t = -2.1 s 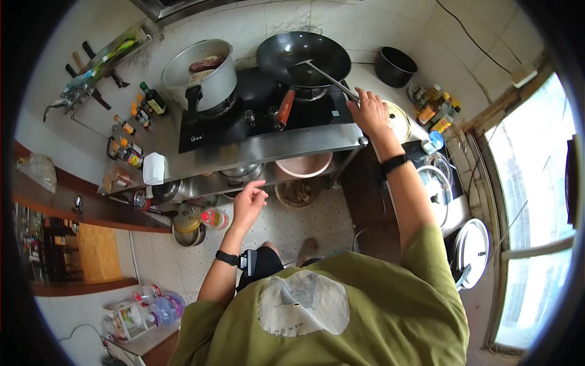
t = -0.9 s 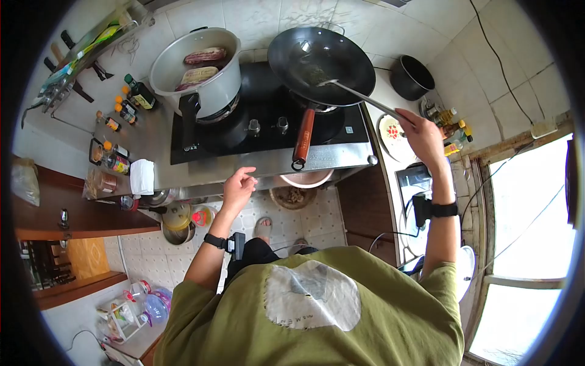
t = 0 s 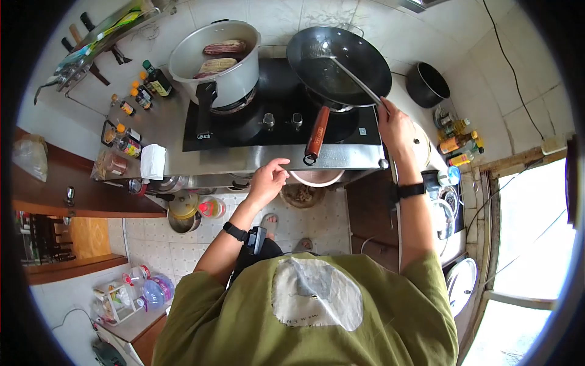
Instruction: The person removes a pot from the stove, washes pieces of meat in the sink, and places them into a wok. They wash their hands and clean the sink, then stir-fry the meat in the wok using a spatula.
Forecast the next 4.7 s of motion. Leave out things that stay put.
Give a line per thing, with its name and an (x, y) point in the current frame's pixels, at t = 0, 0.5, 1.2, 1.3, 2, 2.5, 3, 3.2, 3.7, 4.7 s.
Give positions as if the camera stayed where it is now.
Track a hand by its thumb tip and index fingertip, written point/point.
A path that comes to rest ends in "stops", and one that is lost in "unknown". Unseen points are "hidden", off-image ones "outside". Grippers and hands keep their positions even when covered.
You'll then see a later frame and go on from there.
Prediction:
long metal spatula: (353, 78) (357, 105) (361, 100) stops
cream lid with red flower pattern: (417, 146) (417, 146) (417, 146) (417, 146) (436, 102) (434, 83) stops
aluminum pressure cooker pot with purple corn: (216, 64) (216, 64) (216, 64) (216, 64) (216, 64) (216, 64) (216, 64) (216, 64) (216, 64) (151, 214)
left hand: (283, 173)/(287, 163) (265, 171)/(269, 161) (279, 170)/(284, 163) (288, 173)/(291, 166) (325, 178)/(328, 172) (318, 182)/(318, 177) (312, 184)/(312, 178) (300, 186)/(301, 179) (191, 135)/(202, 134) (161, 290)/(166, 279)
right hand: (382, 107)/(384, 100) (382, 139)/(385, 130) (411, 155)/(409, 161) (418, 149)/(420, 153) (444, 97)/(447, 101) (441, 80)/(441, 81) (444, 85)/(440, 86) (436, 113)/(428, 122) (391, 219)/(381, 230) (323, 216)/(324, 226)

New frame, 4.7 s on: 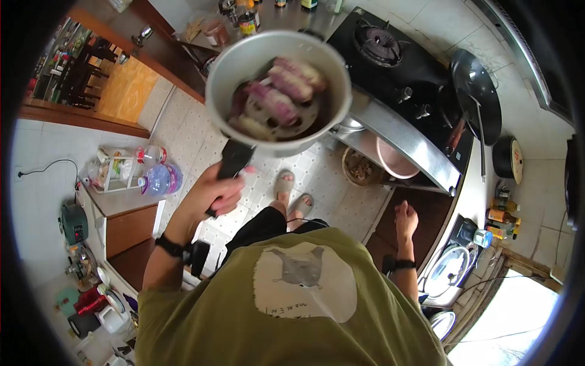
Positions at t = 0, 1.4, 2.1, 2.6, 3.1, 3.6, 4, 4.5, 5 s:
aluminum pressure cooker pot with purple corn: (278, 92) (191, 99) (166, 14) outside outside outside outside outside hidden
left hand: (241, 183)/(251, 172) (174, 163)/(180, 156) (145, 66)/(154, 58) (181, 1)/outside (202, 1)/(206, 0) (205, 3)/(209, 5) (213, 0)/outside unknown
right hand: (405, 201)/(398, 210) (331, 165)/(331, 176) (350, 189)/(346, 198) (330, 213)/(330, 223) (322, 197)/(320, 206) (312, 216)/(310, 223) (310, 220)/(305, 228) (314, 310)/(307, 308) (293, 355)/(296, 356)

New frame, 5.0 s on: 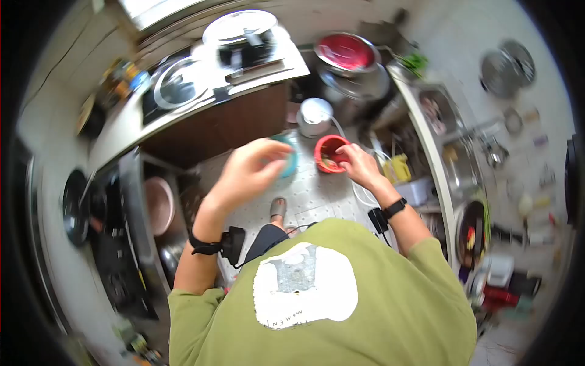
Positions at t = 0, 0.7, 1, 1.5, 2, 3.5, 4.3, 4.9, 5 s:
bunch of raw meat pieces: (432, 114) (432, 114) (432, 114) (434, 112) (434, 108) (454, 109) (229, 68) (66, 207) (71, 213)
left hand: (283, 166)/(292, 152) (408, 112)/(406, 109) (442, 102)/(436, 103) (438, 95)/(430, 99) (439, 94)/(438, 100) (458, 107)/(455, 107) (237, 70)/(226, 72) (58, 203)/(60, 210) (64, 209)/(66, 211)
right hand: (343, 158)/(343, 153) (450, 144)/(446, 146) (452, 117)/(447, 119) (446, 121)/(440, 123) (447, 106)/(439, 107) (461, 110)/(454, 110) (238, 63)/(223, 70) (60, 201)/(63, 206) (61, 207)/(64, 213)

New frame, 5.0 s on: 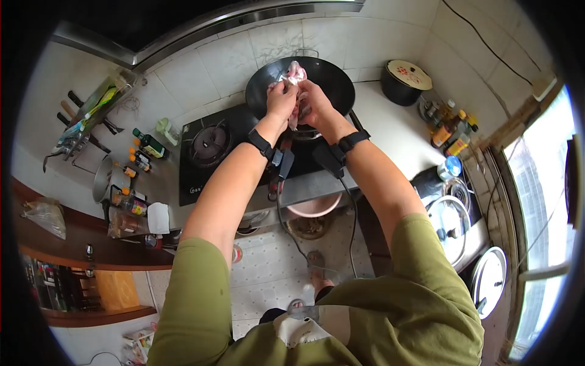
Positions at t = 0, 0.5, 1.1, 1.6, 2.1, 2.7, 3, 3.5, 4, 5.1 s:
bunch of raw meat pieces: (292, 90) (299, 103) stops
left hand: (296, 85)/(293, 84) (247, 107)/(248, 97) (177, 311)/(176, 306) outside outside outside outside outside/(221, 365) (226, 275)/(224, 267) (282, 175)/(301, 181)
right hand: (298, 82)/(290, 88) (328, 84)/(324, 84) (251, 202)/(257, 200) (265, 160)/(273, 155) (264, 163)/(265, 155) (264, 164)/(265, 154) (263, 166)/(264, 156) (264, 165)/(265, 155) (263, 164)/(266, 155) (321, 151)/(321, 157)

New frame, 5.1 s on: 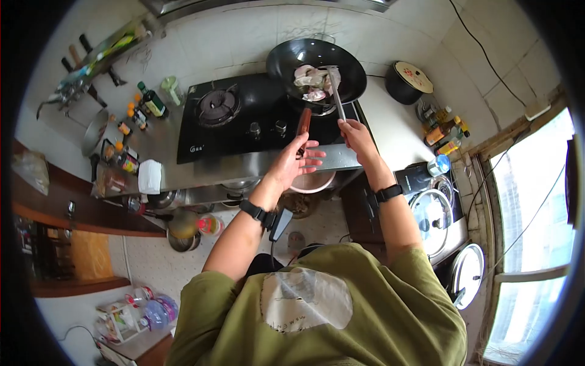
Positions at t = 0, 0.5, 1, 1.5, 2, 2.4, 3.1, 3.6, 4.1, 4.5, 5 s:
long metal spatula: (337, 101) (346, 111) (351, 117) (351, 117) hidden hidden hidden hidden hidden hidden hidden
left hand: (305, 133)/(316, 144) (319, 137)/(336, 154) (305, 189)/(311, 196) (364, 342)/(364, 340) outside outside outside outside outside outside outside
right hand: (338, 120)/(336, 128) (363, 136)/(352, 143) (370, 327)/(363, 321) outside outside outside outside outside outside outside outside

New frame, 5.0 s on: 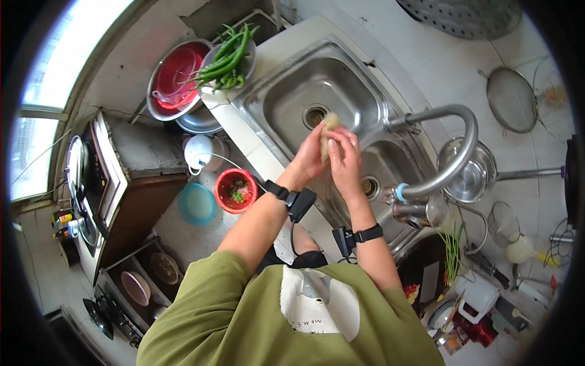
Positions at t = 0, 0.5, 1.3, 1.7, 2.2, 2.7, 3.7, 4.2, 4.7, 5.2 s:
beige dish scrubbing cloth: (328, 133) (303, 120) (324, 127) (331, 129) (321, 147) (305, 122) (303, 132) (307, 151) (314, 115) (326, 108)
left hand: (325, 123)/(341, 119) (308, 122)/(322, 124) (266, 116)/(274, 106) (266, 116)/(273, 106) (265, 119)/(274, 107) (265, 116)/(273, 105) (266, 118)/(274, 108) stops
right hand: (329, 143)/(332, 136) (311, 112)/(311, 111) (288, 139)/(289, 137) (332, 127)/(334, 122) (318, 139)/(319, 137) (301, 129)/(308, 131) (302, 139)/(303, 134) (306, 144)/(310, 145) (313, 126)/(317, 121) (326, 103)/(329, 109)

